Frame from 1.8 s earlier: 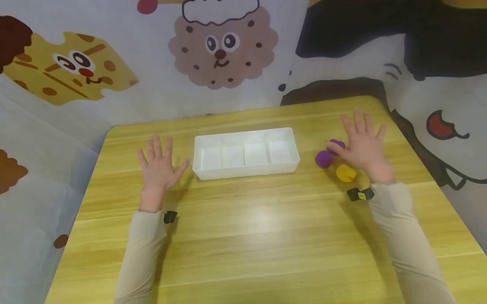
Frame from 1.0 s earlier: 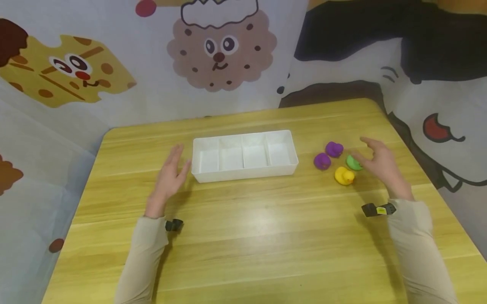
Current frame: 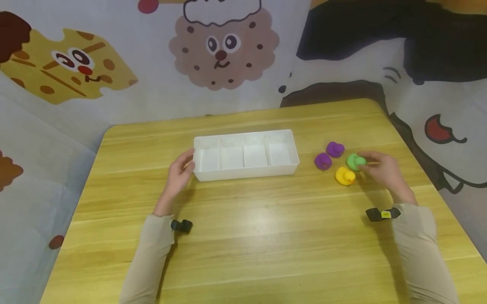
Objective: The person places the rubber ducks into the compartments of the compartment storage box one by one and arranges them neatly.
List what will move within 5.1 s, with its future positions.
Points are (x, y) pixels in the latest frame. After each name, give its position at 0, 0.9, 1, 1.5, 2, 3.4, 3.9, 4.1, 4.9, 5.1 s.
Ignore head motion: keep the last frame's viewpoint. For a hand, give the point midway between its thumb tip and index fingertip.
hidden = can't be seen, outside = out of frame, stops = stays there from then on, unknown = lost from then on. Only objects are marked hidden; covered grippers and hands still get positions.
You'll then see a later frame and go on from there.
green rubber duck: (356, 161) (356, 156) (356, 155) (353, 151) (345, 145) (292, 132) (262, 133) (248, 137) (208, 146) (205, 148)
right hand: (361, 160) (363, 155) (362, 154) (359, 149) (351, 144) (294, 130) (264, 131) (248, 135) (205, 145) (202, 147)

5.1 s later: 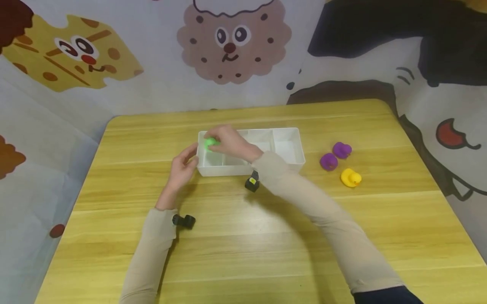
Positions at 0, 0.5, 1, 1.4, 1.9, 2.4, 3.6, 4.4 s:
green rubber duck: (210, 144) (209, 148) (208, 151) (208, 154) (208, 155) (213, 155) stops
right hand: (207, 143) (206, 149) (206, 153) (207, 156) (208, 156) (206, 144) (250, 130) (303, 127)

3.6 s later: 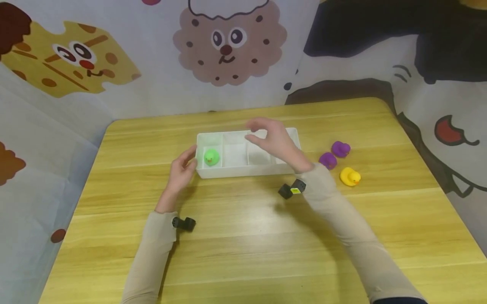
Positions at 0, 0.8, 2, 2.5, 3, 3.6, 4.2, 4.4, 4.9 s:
purple rubber duck: (341, 149) (341, 149) (341, 149) (341, 149) (341, 149) (341, 149) (341, 146) (341, 145) (340, 139)
right hand: (247, 130) (300, 127) (349, 140) (348, 145) (347, 146) (347, 147) (347, 144) (347, 142) (346, 137)

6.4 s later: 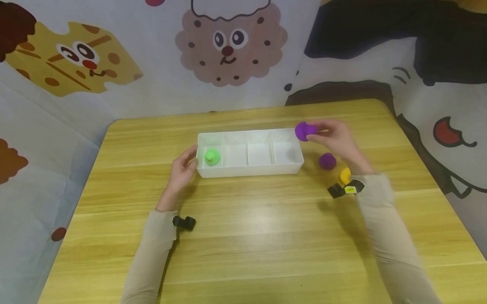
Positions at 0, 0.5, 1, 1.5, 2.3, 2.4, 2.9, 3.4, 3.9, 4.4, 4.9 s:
purple rubber duck: (305, 131) (286, 130) (263, 133) (246, 138) (235, 146) (235, 147) (233, 153) stops
right hand: (310, 130) (290, 129) (267, 132) (249, 137) (235, 146) (234, 146) (231, 153) (232, 157) (233, 157) (231, 150) (233, 144)

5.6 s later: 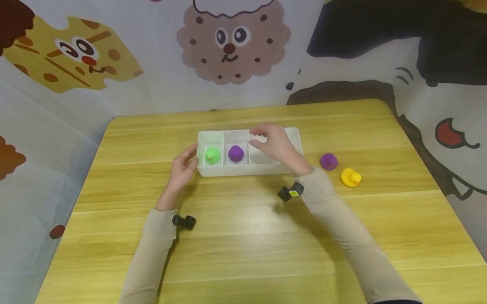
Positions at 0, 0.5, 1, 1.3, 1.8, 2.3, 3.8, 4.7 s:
purple rubber duck: (329, 161) (329, 161) (329, 161) (329, 161) (329, 161) (329, 161) (329, 161) (335, 148)
right hand: (251, 137) (275, 131) (309, 131) (328, 135) (337, 149) (335, 156) (333, 159) (339, 146)

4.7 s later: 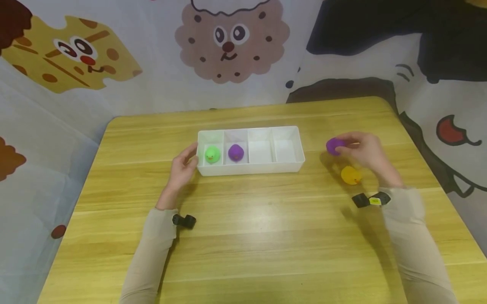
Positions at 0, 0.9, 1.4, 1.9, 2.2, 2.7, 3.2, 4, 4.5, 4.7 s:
purple rubber duck: (335, 146) (326, 132) (307, 126) (287, 127) (275, 131) (263, 140) (260, 144) (258, 149) stops
right hand: (339, 144) (331, 130) (312, 124) (291, 125) (278, 129) (264, 138) (260, 143) (256, 149) stops

